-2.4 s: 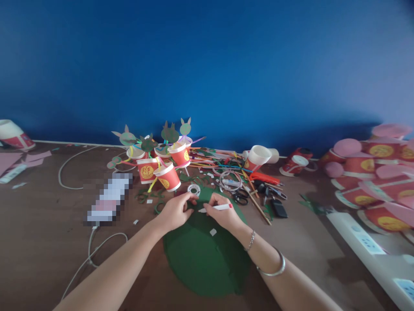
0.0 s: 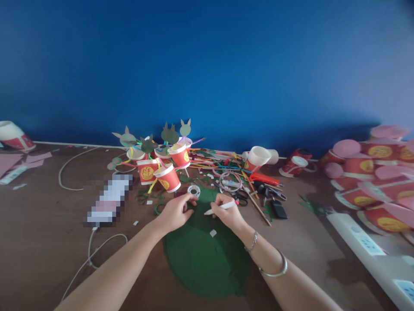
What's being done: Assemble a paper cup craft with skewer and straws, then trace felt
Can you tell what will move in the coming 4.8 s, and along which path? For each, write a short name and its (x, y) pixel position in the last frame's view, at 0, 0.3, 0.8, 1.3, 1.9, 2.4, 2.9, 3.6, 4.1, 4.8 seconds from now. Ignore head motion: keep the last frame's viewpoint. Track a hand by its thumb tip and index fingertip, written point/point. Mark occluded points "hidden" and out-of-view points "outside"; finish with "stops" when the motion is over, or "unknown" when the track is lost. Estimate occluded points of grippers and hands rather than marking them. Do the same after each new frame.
white marker pen with red end: (221, 207) (221, 207) (220, 208) (222, 207) (224, 206) (224, 207) (222, 208) (222, 203) (225, 199) (219, 211)
left hand: (191, 212)/(197, 201) (191, 212)/(197, 202) (191, 212)/(197, 202) (191, 211)/(197, 202) (191, 212)/(197, 202) (191, 212)/(197, 202) (191, 212)/(197, 202) (192, 212)/(197, 202) (196, 224)/(201, 202) (193, 221)/(200, 201)
right hand: (212, 204)/(218, 209) (212, 205)/(217, 210) (211, 205)/(216, 210) (212, 204)/(217, 209) (215, 204)/(220, 209) (215, 206)/(221, 210) (213, 208)/(218, 211) (212, 200)/(217, 206) (214, 192)/(215, 199) (207, 209)/(215, 214)

